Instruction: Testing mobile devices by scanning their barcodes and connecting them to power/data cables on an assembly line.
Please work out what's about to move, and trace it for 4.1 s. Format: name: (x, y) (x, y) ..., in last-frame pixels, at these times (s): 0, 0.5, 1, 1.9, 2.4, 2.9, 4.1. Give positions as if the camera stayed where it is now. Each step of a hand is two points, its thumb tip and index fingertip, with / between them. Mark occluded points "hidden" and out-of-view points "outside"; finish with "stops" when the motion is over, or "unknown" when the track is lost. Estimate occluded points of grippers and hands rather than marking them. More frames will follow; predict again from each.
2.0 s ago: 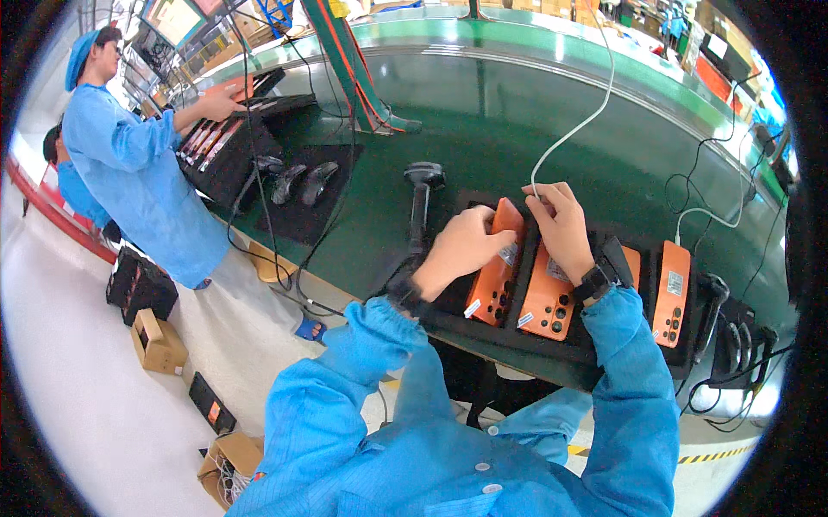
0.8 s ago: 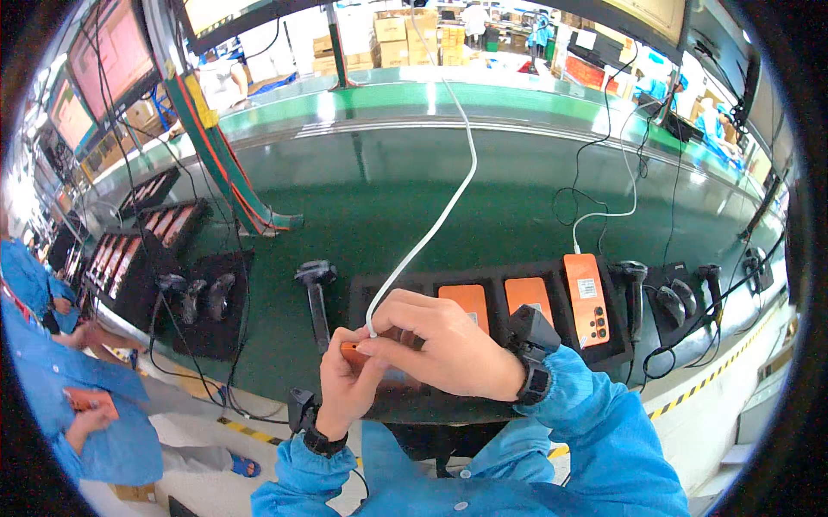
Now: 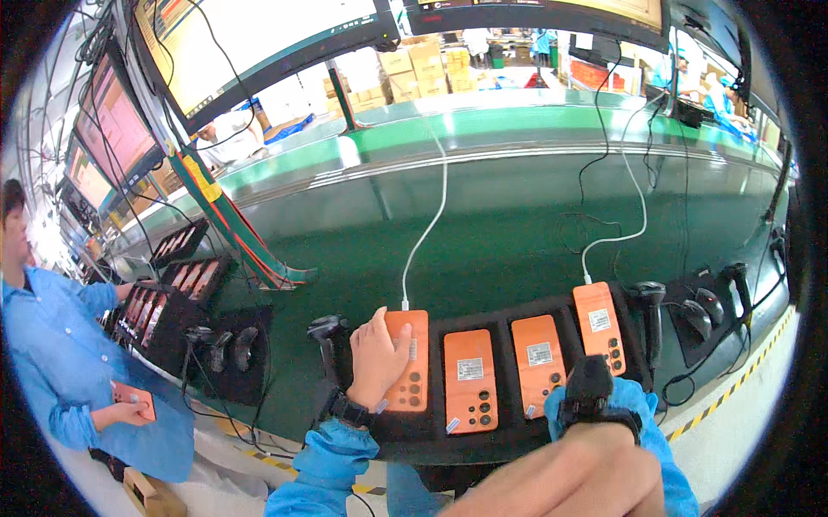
orange smartphone: (408, 361) (405, 361) (408, 361) (410, 359) (404, 335) stops
black foam tray: (505, 375) (505, 375) (505, 375) (505, 375) (504, 371) (504, 343) (490, 317)
black foam tray: (194, 279) (194, 279) (194, 279) (194, 279) (194, 279) (194, 279) (291, 221)
orange smartphone: hidden (298, 221) (298, 221) (298, 221) (298, 221) (298, 221) (321, 213)
left hand: (409, 329)/(386, 308) (404, 332)/(389, 309) (405, 333)/(390, 310) (405, 333)/(376, 307) (455, 451)/(444, 408) (461, 413)/(447, 374) (342, 240)/(318, 229)

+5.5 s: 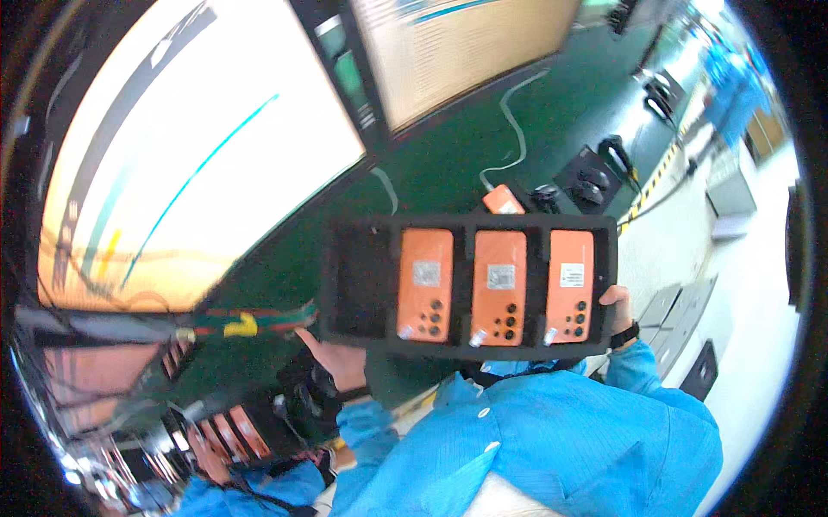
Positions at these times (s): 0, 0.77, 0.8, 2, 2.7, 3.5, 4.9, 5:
black foam tray: (466, 286) (667, 297) (669, 289) (636, 140) stops
orange smartphone: (569, 286) (700, 324) (701, 317) (649, 125) (644, 131) (633, 141) (652, 121) (651, 122)
orange smartphone: (424, 284) (665, 289) (667, 281) (634, 140) stops
left hand: (299, 326)/(330, 296) (620, 268)/(609, 258) (619, 257)/(608, 250) (647, 143)/(638, 138) (643, 130)/(626, 114) (638, 140)/(624, 144) (655, 120)/(651, 119) (654, 121)/(650, 120)
right hand: (606, 298)/(578, 278) (699, 333)/(692, 330) (698, 330)/(691, 327) (644, 121)/(643, 119) (662, 137)/(662, 142) (642, 113)/(639, 105) (659, 109)/(656, 108) (658, 111)/(655, 110)

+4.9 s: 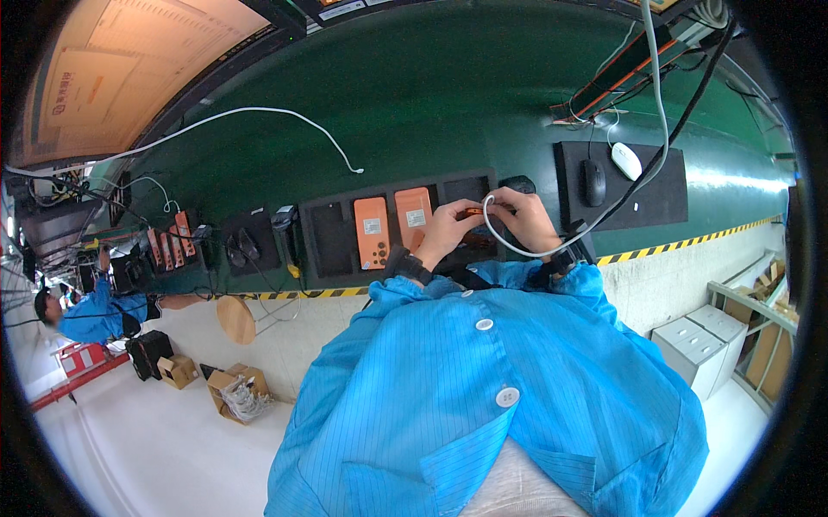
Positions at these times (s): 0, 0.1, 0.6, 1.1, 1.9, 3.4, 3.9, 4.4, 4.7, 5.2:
orange smartphone: (472, 216) (474, 216) (472, 195) stops
orange smartphone: (371, 233) (371, 233) (371, 233) (371, 233) (378, 230) (396, 228) (388, 245) (384, 243) (378, 223) (383, 215)
white charging cable: (653, 168) (652, 172) (591, 123) stops
white charging cable: (207, 120) (207, 120) (207, 120) (306, 103) (264, 146) (215, 131) (268, 100) (268, 91) (289, 92) (276, 65)
black barcode scanner: (287, 234) (287, 234) (287, 234) (301, 223) (374, 251) (287, 226) stops
left hand: (483, 218)/(484, 210) (484, 218)/(485, 210) (399, 181)/(389, 169) (315, 233)/(307, 229) (387, 264)/(379, 255) (403, 221)/(389, 222) (392, 244)/(386, 240) (388, 241)/(385, 237) (373, 238)/(367, 231) (285, 361)/(292, 357)
right hand: (494, 208)/(490, 202) (493, 208)/(490, 203) (460, 229)/(461, 221) (383, 187)/(390, 175) (394, 218)/(391, 196) (429, 212)/(429, 211) (389, 215)/(387, 207) (383, 216)/(383, 210) (389, 188)/(384, 170) (309, 334)/(311, 327)

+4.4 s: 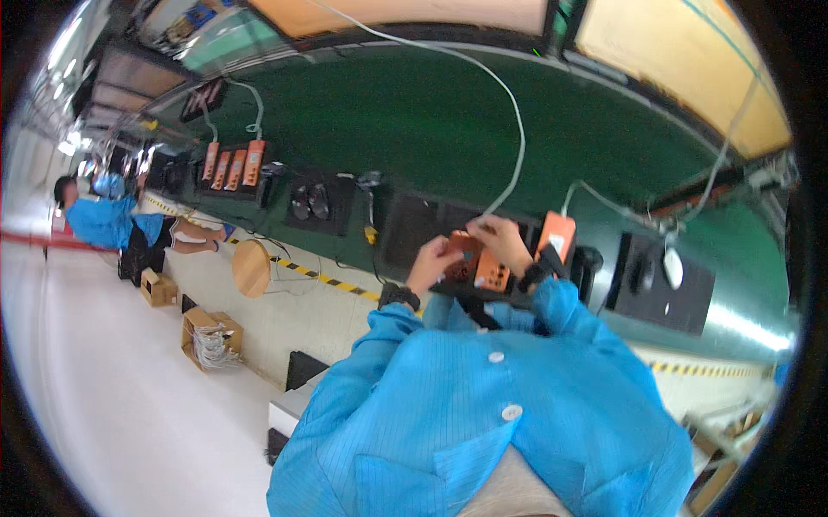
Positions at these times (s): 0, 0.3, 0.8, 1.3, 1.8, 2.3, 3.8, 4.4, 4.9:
orange smartphone: (254, 163) (254, 163) (254, 163) (254, 163) (293, 160) (254, 171) stops
white charging cable: (256, 97) (256, 97) (256, 97) (256, 97) (298, 106) (256, 118) (272, 131) stops
orange smartphone: (463, 256) (462, 237) (471, 230) stops
white charging cable: (492, 75) (477, 86) (476, 59) hidden hidden hidden hidden hidden hidden
black barcode scanner: (272, 180) (272, 180) (272, 180) (272, 180) (272, 180) (272, 180) (241, 175) (239, 174) (289, 172)
left hand: (462, 257)/(459, 253) (447, 249)/(441, 241) (288, 326)/(296, 326) (253, 327)/(259, 325) (228, 311)/(235, 312) (227, 200)/(231, 201) (264, 172)/(266, 149) (266, 175)/(268, 153) (264, 172)/(264, 158)
right hand: (473, 232)/(473, 228) (481, 212)/(482, 195) (333, 310)/(336, 305) (249, 198)/(257, 189) (299, 129)/(312, 125) (271, 149)/(276, 149) (248, 190)/(261, 187) (245, 187)/(256, 187) (297, 182)/(307, 183)

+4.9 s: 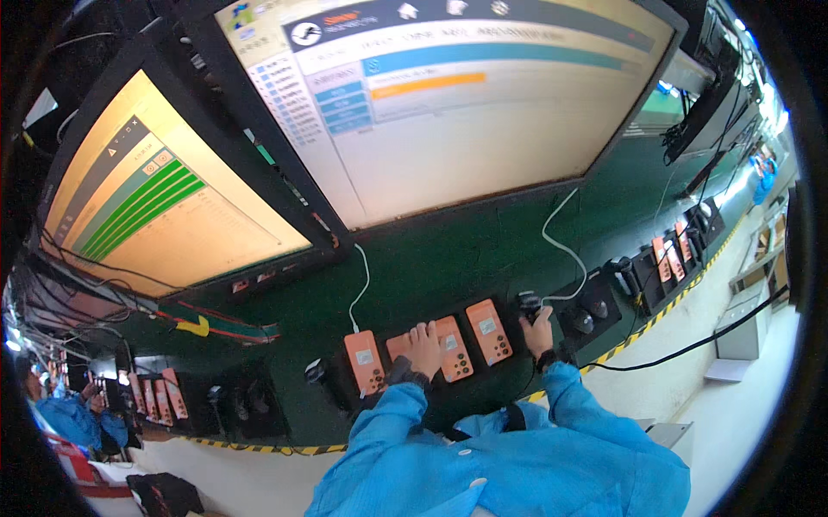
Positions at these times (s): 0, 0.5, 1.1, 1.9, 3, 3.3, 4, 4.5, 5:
orange smartphone: (450, 348) (447, 346) (443, 347) (459, 355) (459, 353) (455, 351) (443, 327) stops
white charging cable: (366, 282) (366, 282) (366, 282) (366, 282) (366, 282) (366, 282) (347, 285) (347, 294) (441, 256)
white charging cable: (559, 246) (523, 249) (501, 250) (512, 269) (506, 265) (502, 249) (494, 234) stops
black barcode scanner: (322, 381) (322, 381) (322, 381) (322, 381) (322, 381) (322, 381) (322, 381) (327, 381) (426, 340)
left hand: (443, 340)/(432, 322) (436, 337)/(425, 327) (430, 326)/(422, 319) (462, 350)/(456, 336) (466, 350)/(455, 338) (434, 368)/(417, 354) (339, 398)/(338, 396) (347, 382)/(340, 382) (419, 369)/(408, 355)
right hand: (521, 318)/(539, 311) (483, 338)/(490, 334) (448, 355)/(455, 342) (458, 336)/(454, 333) (451, 345)/(451, 343) (450, 340)/(442, 324) (356, 332)/(364, 333) (379, 337)/(382, 333) (430, 350)/(431, 338)

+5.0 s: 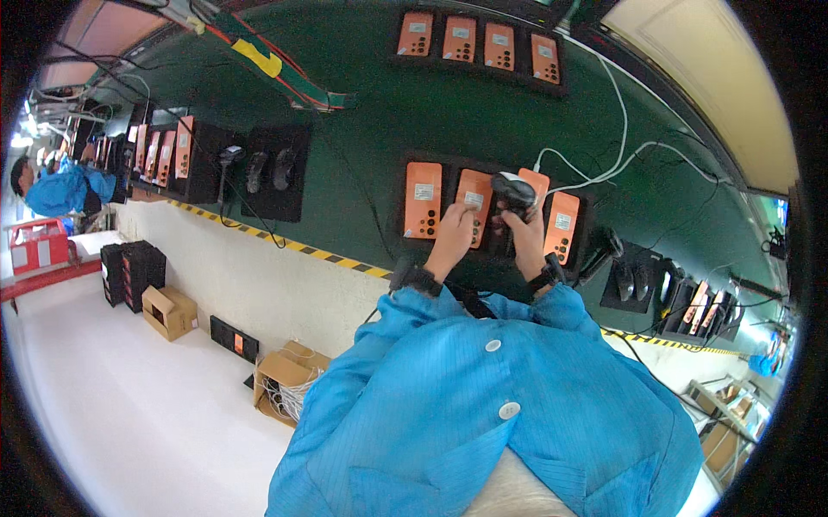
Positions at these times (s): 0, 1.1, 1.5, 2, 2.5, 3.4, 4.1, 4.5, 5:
orange smartphone: (472, 206) (468, 211) (465, 208) (467, 207) (463, 196) (479, 221) (465, 193) (476, 193) (476, 193)
white charging cable: (624, 123) (624, 123) (624, 123) (624, 123) (624, 123) (583, 125) (525, 100) stops
black barcode scanner: (511, 200) (513, 223) (504, 219) (504, 221) (494, 212) (489, 248) (509, 219) (378, 154) (377, 147)
left hand: (477, 222)/(471, 201) (474, 199)/(463, 189) (468, 193)/(459, 186) (470, 195)/(461, 185) (467, 194)/(458, 174) (479, 220)/(470, 191) (463, 181)/(459, 167) (331, 192)/(327, 182) (442, 309)/(442, 298)
right hand: (503, 211)/(508, 200) (505, 230)/(516, 226) (496, 228)/(505, 220) (496, 229)/(511, 224) (492, 222)/(505, 218) (500, 193)/(495, 189) (500, 258)/(503, 248) (373, 202)/(390, 195) (408, 249)/(406, 246)

